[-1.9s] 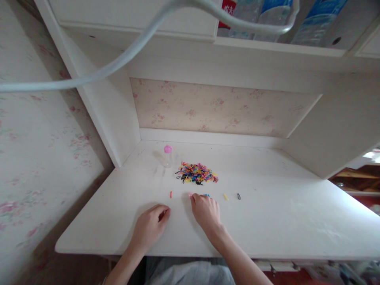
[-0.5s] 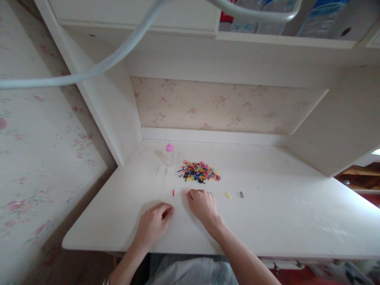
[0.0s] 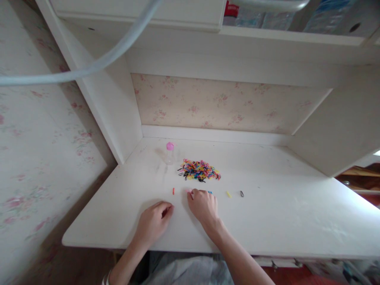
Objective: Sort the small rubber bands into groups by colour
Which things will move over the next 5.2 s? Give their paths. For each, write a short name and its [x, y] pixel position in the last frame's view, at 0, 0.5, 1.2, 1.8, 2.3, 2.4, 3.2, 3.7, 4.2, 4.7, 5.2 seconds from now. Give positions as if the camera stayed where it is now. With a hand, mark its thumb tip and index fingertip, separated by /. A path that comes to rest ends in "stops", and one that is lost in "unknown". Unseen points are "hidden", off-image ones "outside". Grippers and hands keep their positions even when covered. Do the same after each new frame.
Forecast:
black rubber band: hidden hidden hidden hidden hidden hidden hidden hidden [181, 176] [205, 200] [224, 201]
left hand: [171, 207]/[173, 209] [173, 208]/[176, 208] [172, 209]/[176, 209] [172, 209]/[175, 209] [173, 208]/[175, 209] [173, 208]/[175, 209] [179, 194]/[180, 196] [187, 178]/[186, 181] [181, 178]/[181, 180] [198, 203]/[201, 203] [202, 211]/[203, 211]
right hand: [191, 192]/[193, 198] [192, 195]/[192, 199] [192, 193]/[192, 197] [190, 191]/[192, 196] [188, 192]/[190, 197] [189, 192]/[190, 197] [235, 214]/[233, 218] [236, 218]/[233, 220] [235, 216]/[231, 219] [215, 206]/[210, 203] [232, 204]/[226, 207]

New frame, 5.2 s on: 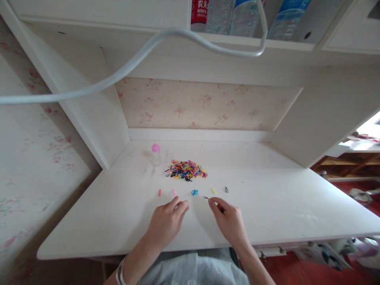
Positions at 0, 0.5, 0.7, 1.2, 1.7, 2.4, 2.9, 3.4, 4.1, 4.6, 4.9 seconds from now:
black rubber band: [207, 198] [228, 190] [227, 191] [226, 190] [226, 190] [226, 190] [226, 190] [226, 190] hidden hidden hidden
black rubber band: hidden hidden hidden hidden hidden [207, 176] [210, 173] [226, 180] [223, 186] stops
left hand: [184, 210]/[186, 209] [177, 210]/[179, 212] [177, 211]/[180, 212] [178, 211]/[180, 213] [178, 211]/[180, 213] stops
right hand: [212, 200]/[209, 203] [230, 193]/[228, 193] [230, 192]/[229, 192] [231, 195]/[229, 195] [217, 181]/[213, 179] [209, 175]/[209, 177] [213, 175]/[211, 176] [229, 179]/[228, 181] [230, 189]/[229, 193] [230, 190]/[228, 190] [229, 190]/[227, 190]

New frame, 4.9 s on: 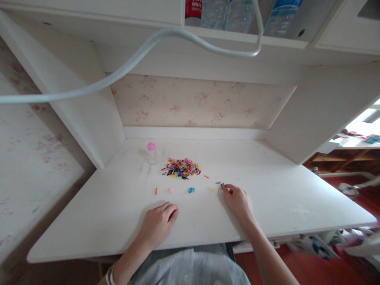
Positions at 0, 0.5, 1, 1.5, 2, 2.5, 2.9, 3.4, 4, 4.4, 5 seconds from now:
black rubber band: [218, 183] [218, 183] [218, 183] [218, 182] [225, 186] stops
left hand: [176, 211]/[177, 214] [176, 211]/[177, 214] [175, 211]/[178, 214] [175, 210]/[178, 213] [176, 211]/[178, 213] [176, 211]/[178, 213] [175, 211]/[178, 213] [175, 207]/[176, 210] [173, 177]/[172, 178] [170, 174]/[171, 177] [179, 174]/[180, 176]
right hand: [225, 187]/[223, 187] [225, 187]/[223, 188] [227, 181]/[223, 180] [223, 180]/[220, 183] [228, 189]/[225, 191] [222, 186]/[223, 187] [217, 191]/[216, 190] [211, 190]/[210, 196] [219, 198]/[216, 202] stops

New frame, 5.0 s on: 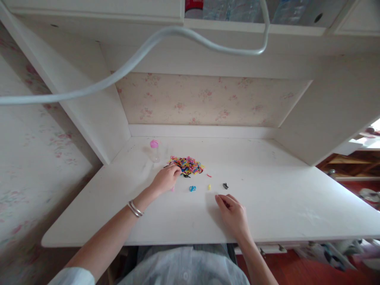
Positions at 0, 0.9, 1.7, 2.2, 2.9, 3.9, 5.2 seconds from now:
yellow rubber band: [180, 172] hidden [207, 187] [207, 187] [207, 187] hidden hidden
yellow rubber band: hidden hidden [201, 167] [203, 166] [209, 168] [209, 187] [209, 187]
right hand: [219, 196]/[215, 202] [218, 197]/[214, 201] [212, 183]/[209, 186] [205, 165]/[204, 166] [212, 166]/[212, 169] [214, 190]/[210, 190] [207, 164]/[207, 168]

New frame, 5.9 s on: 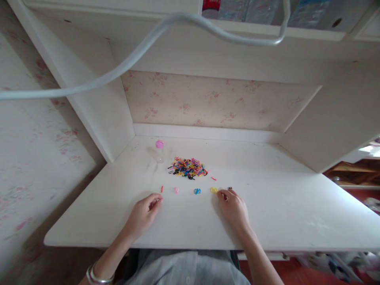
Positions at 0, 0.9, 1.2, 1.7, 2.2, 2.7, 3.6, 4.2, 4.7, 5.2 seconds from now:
red rubber band: [214, 178] [214, 178] [209, 176] [156, 191] [160, 189] stops
pink rubber band: hidden hidden hidden hidden hidden hidden [215, 171] [178, 190] stops
left hand: [161, 201]/[163, 202] [211, 176]/[212, 178] [207, 178]/[206, 178] [153, 194]/[153, 196] [158, 194]/[160, 194] [157, 201]/[161, 200] [159, 201]/[163, 202] stops
right hand: [221, 193]/[217, 195] [226, 196]/[221, 198] [225, 196]/[221, 199] [222, 196]/[219, 198] [222, 195]/[219, 198] [216, 187]/[213, 188] [218, 170]/[215, 172] [182, 187]/[181, 190] [181, 187]/[181, 190] [210, 206]/[207, 208]

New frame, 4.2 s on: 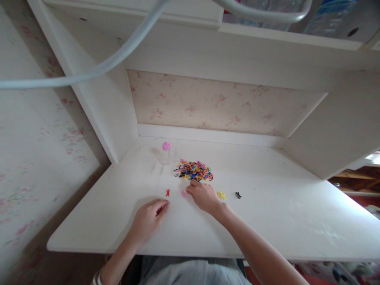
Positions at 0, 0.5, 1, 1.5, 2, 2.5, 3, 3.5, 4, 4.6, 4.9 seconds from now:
black rubber band: hidden hidden hidden hidden hidden [200, 181] [197, 181] [232, 190] [239, 194] [244, 196] [244, 196]
left hand: [168, 205]/[171, 206] [168, 205]/[171, 207] [169, 205]/[171, 207] [200, 190]/[196, 190] [200, 180]/[197, 183] [198, 182]/[197, 184] [196, 177]/[195, 179] [229, 187]/[227, 189] [238, 192]/[235, 194] [211, 185]/[211, 188] [167, 208]/[168, 207]
right hand: [190, 191]/[189, 194] [189, 191]/[189, 194] [221, 212]/[217, 214] [225, 214]/[221, 219] [226, 215]/[221, 220] [226, 215]/[221, 221] [226, 216]/[221, 221] [226, 216]/[221, 223] [227, 216]/[222, 224] [225, 209]/[221, 217] [213, 190]/[211, 192]

